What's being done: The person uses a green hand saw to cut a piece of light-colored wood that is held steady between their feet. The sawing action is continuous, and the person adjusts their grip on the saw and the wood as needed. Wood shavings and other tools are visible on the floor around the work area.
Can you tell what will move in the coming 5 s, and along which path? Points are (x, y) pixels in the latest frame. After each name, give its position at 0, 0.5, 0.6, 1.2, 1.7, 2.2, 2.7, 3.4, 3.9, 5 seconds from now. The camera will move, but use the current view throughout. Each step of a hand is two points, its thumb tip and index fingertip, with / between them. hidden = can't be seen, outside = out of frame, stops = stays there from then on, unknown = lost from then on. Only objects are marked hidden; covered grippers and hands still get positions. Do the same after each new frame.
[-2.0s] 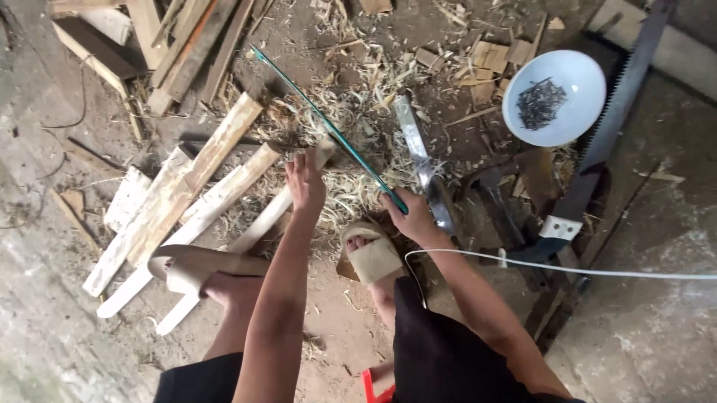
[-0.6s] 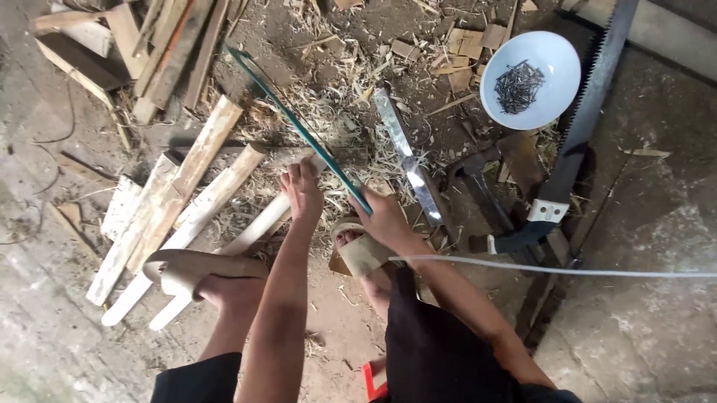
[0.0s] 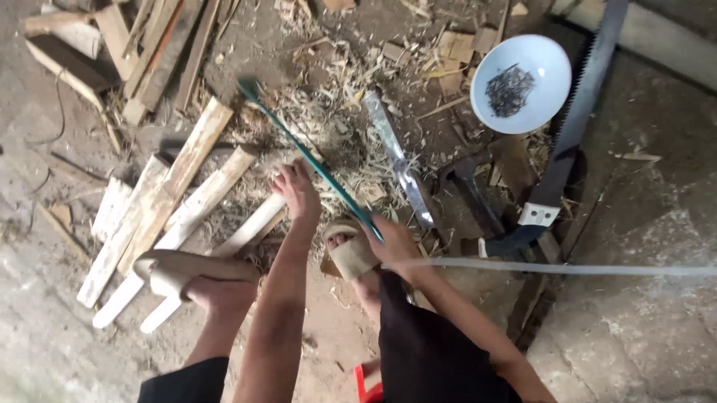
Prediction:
green hacksaw: (311, 160) (310, 151) (304, 146) (303, 162) (316, 139) (288, 126) (307, 149) (310, 139) (287, 114) (308, 144)
left hand: (299, 187)/(297, 165) (294, 180)/(289, 157) (297, 172)/(287, 153) (303, 171)/(299, 160) (305, 177)/(300, 158) (310, 179)/(299, 159) (308, 178)/(297, 162) (302, 173)/(293, 160) (296, 180)/(296, 160) (305, 179)/(300, 166)
right hand: (360, 228)/(367, 227) (356, 217)/(366, 220) (355, 207)/(361, 213) (380, 211)/(377, 205) (366, 205)/(379, 209) (338, 191)/(344, 196) (356, 216)/(366, 222) (355, 207)/(362, 212) (333, 186)/(341, 191) (345, 215)/(351, 221)

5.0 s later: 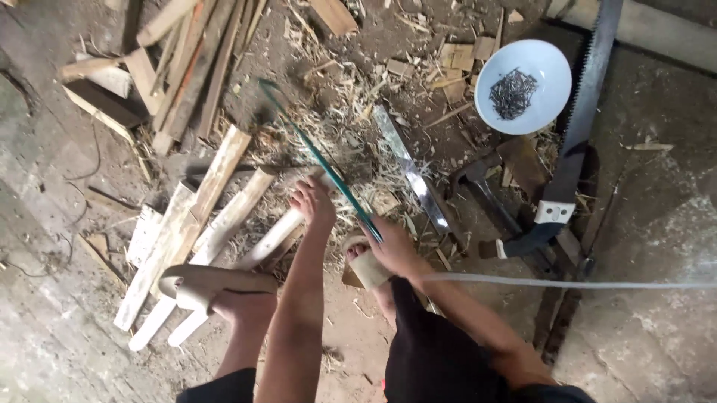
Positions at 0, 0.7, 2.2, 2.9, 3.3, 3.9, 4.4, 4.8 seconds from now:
green hacksaw: (322, 160) (310, 173) (324, 181) (303, 156) (297, 151) (323, 177) (322, 176) (330, 179)
left hand: (318, 194)/(313, 182) (305, 199)/(305, 184) (313, 202)/(311, 180) (315, 199)/(313, 185) stops
right hand: (359, 226)/(365, 232) (367, 232)/(377, 239) (380, 239)/(391, 248) (356, 218)/(362, 219) (352, 209)/(355, 207) (372, 243)/(380, 243) (372, 236)/(379, 243) (380, 240)/(384, 242)

